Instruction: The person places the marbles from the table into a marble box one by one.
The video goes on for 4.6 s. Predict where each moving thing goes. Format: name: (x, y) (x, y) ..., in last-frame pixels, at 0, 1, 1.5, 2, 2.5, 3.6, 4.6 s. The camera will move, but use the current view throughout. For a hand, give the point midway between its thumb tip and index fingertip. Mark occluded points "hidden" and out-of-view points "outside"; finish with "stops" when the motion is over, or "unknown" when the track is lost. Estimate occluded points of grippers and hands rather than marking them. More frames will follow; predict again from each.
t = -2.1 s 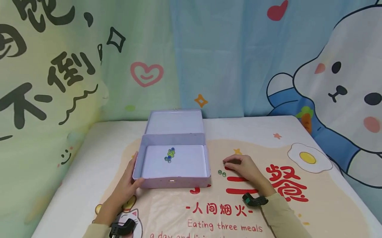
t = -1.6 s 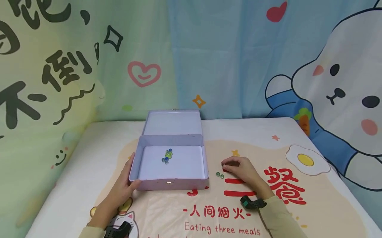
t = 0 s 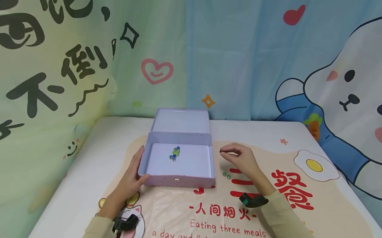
dark teal glass marble: (221, 151) (201, 138) (187, 137) (182, 140) (179, 142) (182, 150) (181, 150)
right hand: (224, 151) (205, 138) (191, 138) (187, 140) (183, 143) (187, 150) (187, 151)

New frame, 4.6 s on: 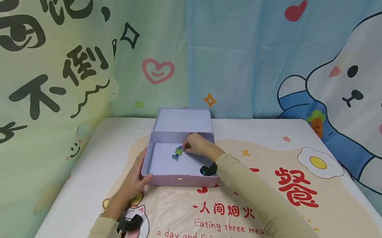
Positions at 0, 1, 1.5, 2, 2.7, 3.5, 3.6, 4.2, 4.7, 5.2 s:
right hand: (189, 150) (189, 150) (189, 150) (187, 149) (187, 141) (222, 147) (227, 150) (233, 158) (235, 170) (235, 175)

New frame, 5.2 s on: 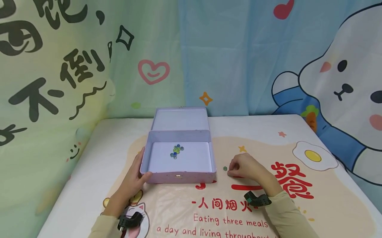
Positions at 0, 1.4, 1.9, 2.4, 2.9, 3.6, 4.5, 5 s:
green glass marble: (229, 171) (230, 161) (230, 161) (229, 159) (227, 157) (224, 154) (215, 151) (209, 148)
right hand: (232, 171) (233, 161) (232, 160) (232, 159) (230, 157) (227, 154) (218, 151) (212, 149)

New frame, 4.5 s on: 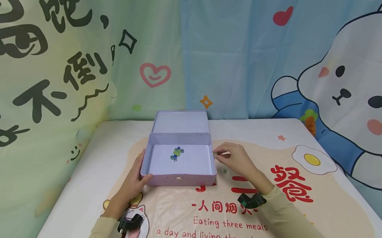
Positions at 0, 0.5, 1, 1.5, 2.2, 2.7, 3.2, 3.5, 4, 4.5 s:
green glass marble: (215, 153) (209, 150) (202, 149) (197, 144) (188, 139) (183, 141) (182, 143) (182, 144) (183, 148) (184, 148)
right hand: (218, 154) (212, 151) (206, 150) (200, 144) (192, 140) (187, 141) (186, 144) (187, 144) (189, 148) (189, 148)

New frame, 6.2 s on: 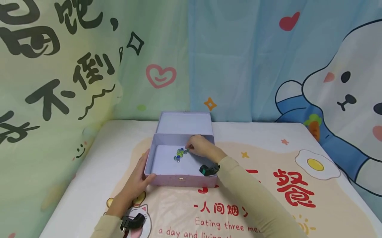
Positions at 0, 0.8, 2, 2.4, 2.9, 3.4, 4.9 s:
green glass marble: hidden hidden (227, 173) (227, 173) (227, 173) (226, 174) (224, 165)
right hand: (193, 149) (203, 141) (226, 157) (228, 165) (228, 170) (229, 173) (227, 165)

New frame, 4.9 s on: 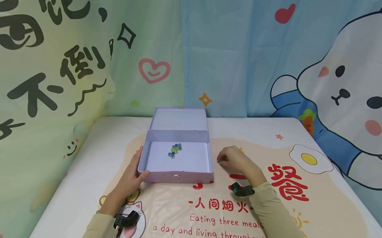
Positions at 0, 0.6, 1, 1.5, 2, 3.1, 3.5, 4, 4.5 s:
green glass marble: (219, 161) (219, 154) (218, 150) (216, 149) (212, 146) (189, 132) (182, 134) (181, 136) (182, 143)
right hand: (223, 161) (222, 153) (221, 151) (219, 150) (216, 146) (194, 133) (186, 134) (185, 136) (187, 143)

